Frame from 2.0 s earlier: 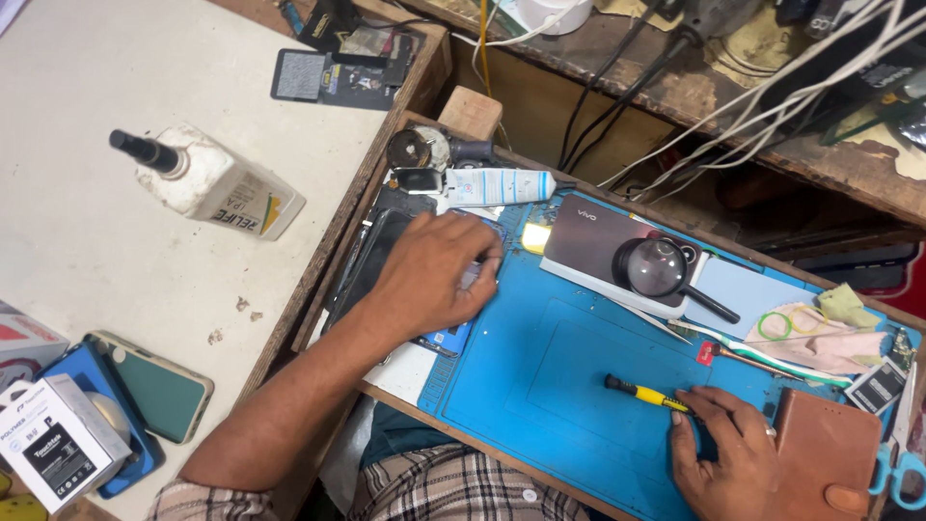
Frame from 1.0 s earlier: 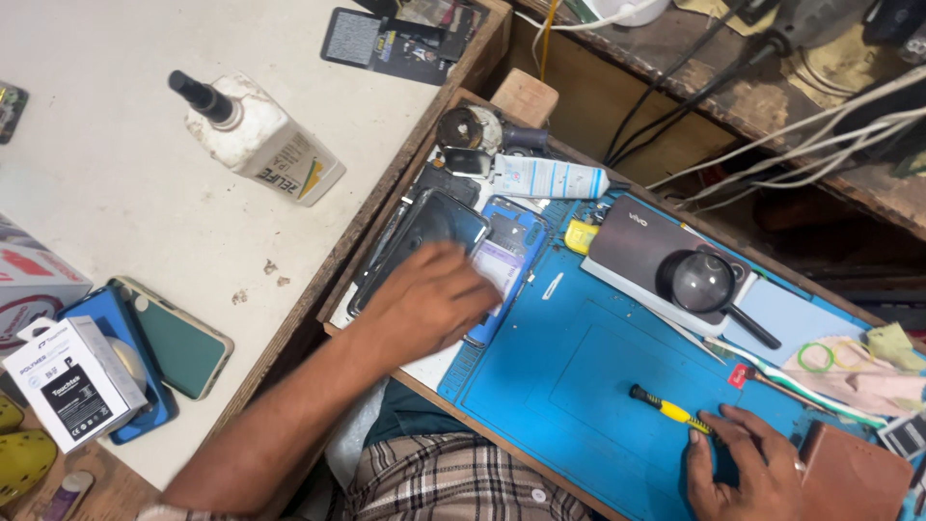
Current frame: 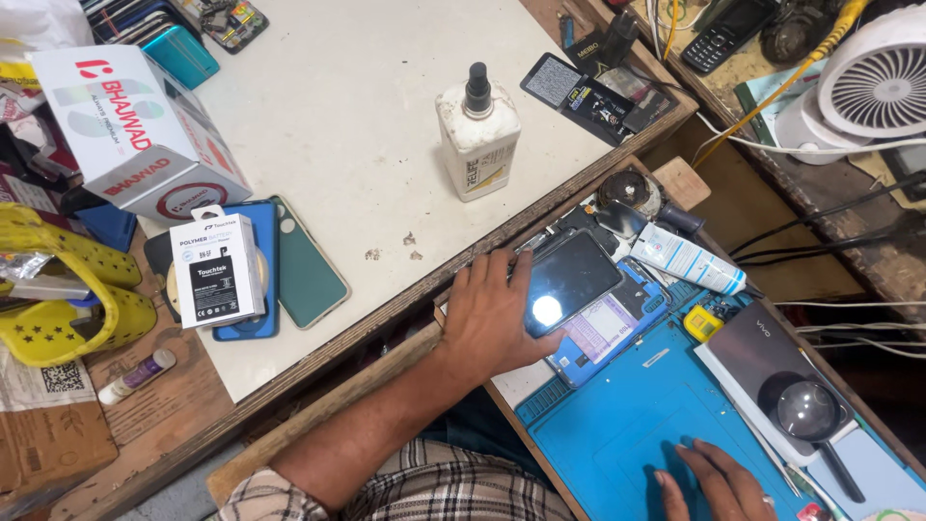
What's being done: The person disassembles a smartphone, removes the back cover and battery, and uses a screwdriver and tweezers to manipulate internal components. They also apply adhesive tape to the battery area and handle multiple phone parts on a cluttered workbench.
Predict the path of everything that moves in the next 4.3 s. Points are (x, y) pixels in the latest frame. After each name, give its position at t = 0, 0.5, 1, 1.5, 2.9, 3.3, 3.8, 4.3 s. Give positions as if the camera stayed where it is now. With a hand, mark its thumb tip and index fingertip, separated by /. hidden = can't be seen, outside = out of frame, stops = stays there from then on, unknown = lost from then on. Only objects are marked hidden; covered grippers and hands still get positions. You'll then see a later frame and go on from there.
black smartphone in clear case: (557, 285) (562, 258) (602, 314) (557, 318) stops
black phone back cover: hidden hidden (533, 271) (533, 271) (502, 276) (506, 270) (504, 263) (504, 263)
white Touchtek battery box: (217, 269) (217, 269) (217, 269) (217, 269) (217, 269) (217, 269) (185, 253) outside
left hand: (557, 337)/(520, 254) (554, 309)/(522, 232) (601, 363)/(567, 278) (523, 333)/(528, 248) (460, 343)/(471, 290) (456, 331)/(464, 276) (275, 257)/(182, 204) outside
right hand: (657, 472)/(683, 455) (655, 475)/(682, 460) (650, 475)/(674, 454) (647, 467)/(676, 451) (568, 250)/(564, 223) (570, 244)/(567, 220) (613, 305)/(621, 262) (630, 324)/(636, 286)

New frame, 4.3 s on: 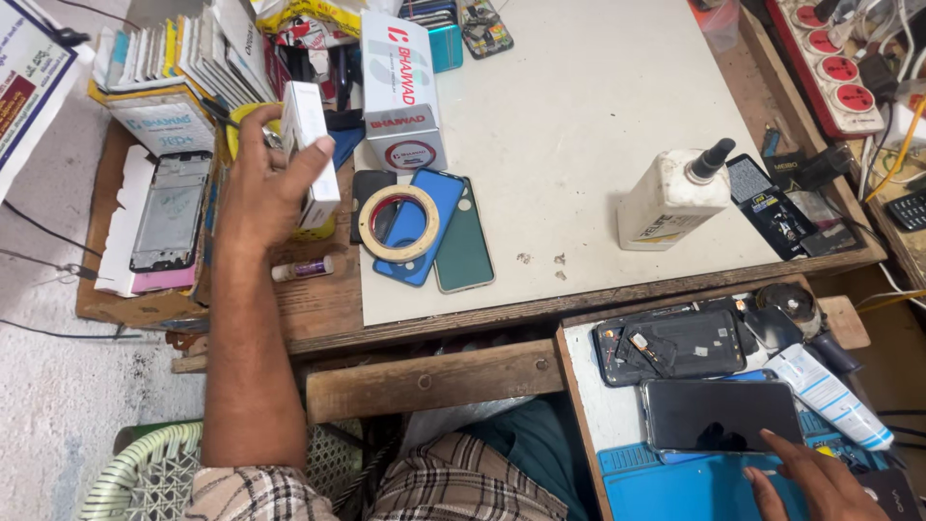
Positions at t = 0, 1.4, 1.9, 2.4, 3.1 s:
white Touchtek battery box: (310, 152) (304, 195) (442, 217) (397, 207) (395, 229)
roll of beige tape: (398, 223) (339, 211) (452, 252) (420, 224) (425, 244)
blue phone case: (421, 226) (420, 227) (458, 268) (409, 266) (411, 260)
left hand: (332, 156)/(278, 118) (353, 198)/(281, 124) (470, 242)/(412, 157) (432, 231)/(369, 166) (588, 164)/(558, 96)
right hand: (753, 473)/(774, 439) (418, 287)/(411, 274) (475, 298)/(461, 283) (421, 303)/(412, 279) outside/(609, 515)

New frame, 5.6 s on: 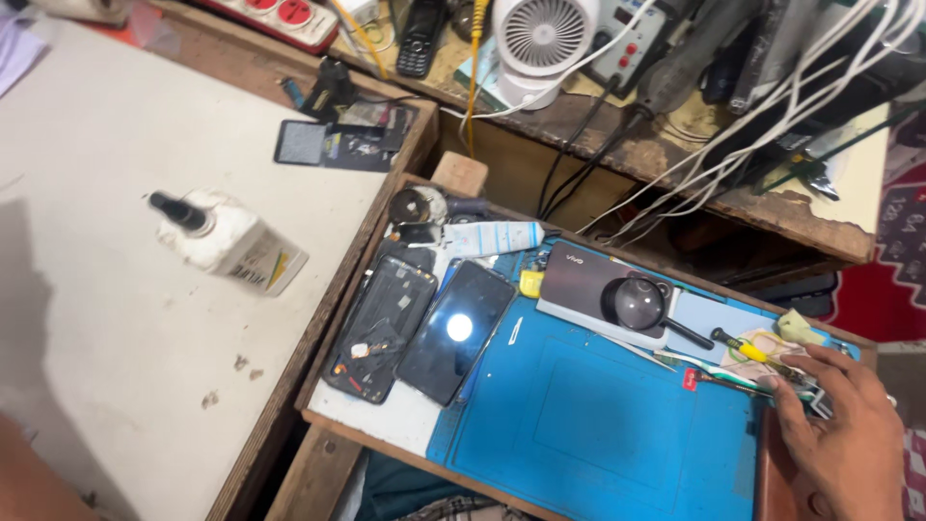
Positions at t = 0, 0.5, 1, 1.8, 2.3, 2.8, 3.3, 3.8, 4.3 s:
opened phone chassis with battery: hidden outside (591, 401) (615, 397) (612, 395) (606, 385) (643, 403) (599, 439) (614, 428)
phone motherboard: hidden outside (566, 409) (596, 407) (597, 417) (706, 455) hidden hidden hidden
green rubber band: hidden hidden hidden hidden hidden (620, 382) (655, 399) (613, 428) (639, 412)
red rubber band: hidden hidden hidden hidden hidden (559, 401) (595, 425) (569, 469) (591, 462)
green rubber band: hidden hidden hidden hidden hidden (607, 405) (647, 423) (610, 463) (625, 445)
right hand: (780, 385)/(798, 366) (704, 400)/(719, 368) (654, 475)/(683, 421) (586, 436)/(615, 405) (613, 440)/(627, 430) (722, 481)/(737, 470) (675, 438)/(721, 400) (653, 449)/(685, 411) (659, 412)/(667, 396)

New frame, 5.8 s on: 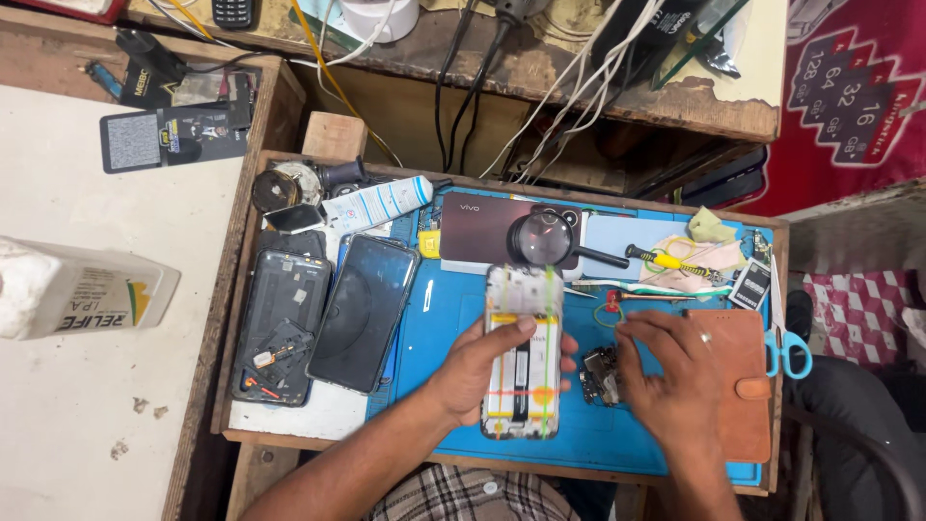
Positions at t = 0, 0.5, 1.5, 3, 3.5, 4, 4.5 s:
opened phone chassis with battery: (522, 352) (519, 338) (514, 310) (484, 311) (493, 309) (488, 301) (473, 309)
red rubber band: (519, 392) (518, 379) (536, 386) (623, 333) (621, 316) stops
green rubber band: (550, 352) (536, 309) (513, 270) (504, 293) (513, 295) (517, 303) hidden
green rubber band: (501, 362) (506, 326) (488, 277) (466, 301) (468, 294) hidden hidden
left hand: (528, 321)/(558, 316) (486, 281)/(554, 286) (531, 288)/(539, 259) (492, 285)/(509, 250) (506, 290)/(509, 248) (510, 294)/(498, 245) (491, 287)/(482, 246)
right hand: (620, 339)/(622, 327) (545, 379)/(541, 363) (516, 412)/(537, 416) (624, 333)/(629, 326) (571, 358)/(569, 339) (550, 346)/(556, 340) (550, 330)/(553, 322)

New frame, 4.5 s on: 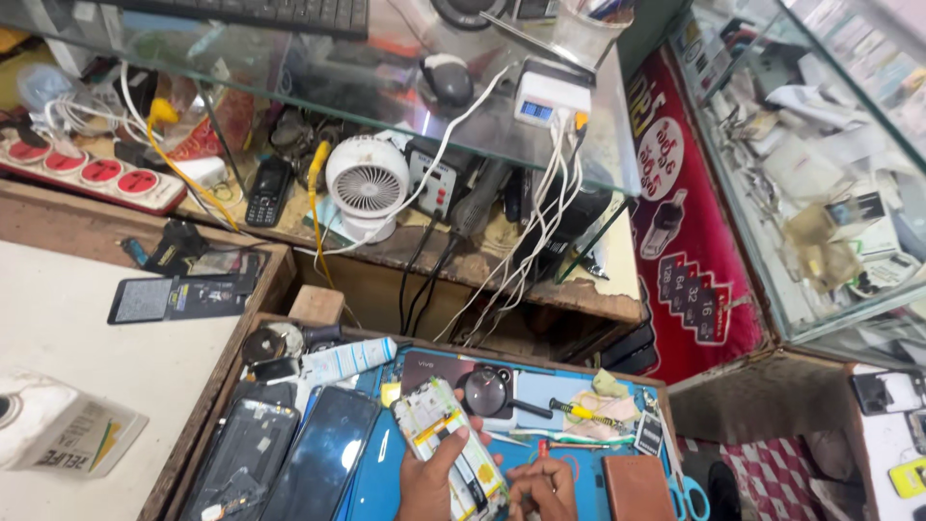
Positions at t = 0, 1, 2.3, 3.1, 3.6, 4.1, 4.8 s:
opened phone chassis with battery: (449, 452) (500, 494) (470, 441) (492, 458) (464, 500) outside (530, 510)
green rubber band: hidden hidden (453, 456) (477, 471) (548, 422) (580, 483) (580, 483)
left hand: (464, 429)/(457, 393) (511, 491)/(519, 454) (419, 430)/(471, 381) (436, 458)/(510, 425) (402, 459)/(477, 429) (392, 488)/(454, 460) outside/(392, 456)
right hand: (523, 482)/(524, 473) (547, 475)/(547, 468) (499, 516)/(505, 500) (478, 493)/(485, 478) (540, 417)/(545, 406) (611, 474)/(618, 467) outside/(533, 486)

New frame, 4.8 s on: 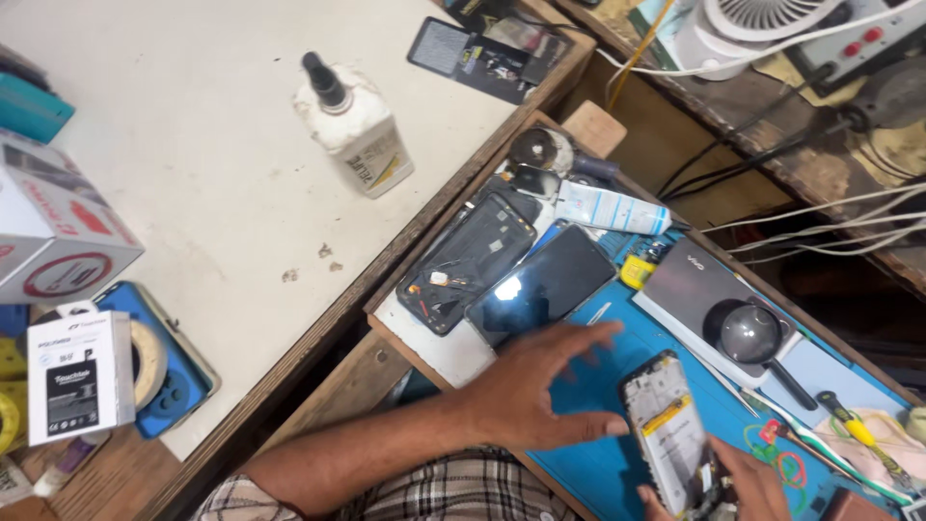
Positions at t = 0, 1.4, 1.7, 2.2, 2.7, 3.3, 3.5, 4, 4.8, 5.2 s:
black smartphone in clear case: (543, 289) (543, 293) (542, 281) (288, 269) (344, 272) (543, 259) (581, 263) (581, 259) (579, 266) (579, 266)
opened phone chassis with battery: (671, 437) (615, 423) (615, 423) (615, 423) (615, 423) (615, 423) (615, 423) (615, 423) (594, 401) (588, 400)
phone motherboard: (777, 489) (777, 489) (777, 489) (777, 489) (777, 489) (777, 489) (777, 489) (777, 489) (777, 489) (808, 504)
black plastic motherboard cover: hidden hidden hidden (472, 259) (448, 290) (754, 394) (731, 396) (713, 379) stops
left hand: (608, 423)/(607, 321) (546, 337)/(531, 251) (535, 341)/(513, 235) (317, 313)/(248, 204) (360, 320)/(311, 209) (539, 309)/(524, 220) (567, 306)/(563, 221) (567, 306)/(570, 220) outside/(770, 456) outside/(776, 467)
right hand: (645, 483)/(710, 430) (615, 467)/(663, 417) (646, 437)/(667, 396) (442, 301)/(438, 258) (447, 306)/(458, 282) (765, 409)/(776, 374) (745, 406)/(751, 371) (814, 500)/(842, 469) outside/(866, 494) outside/(830, 482)

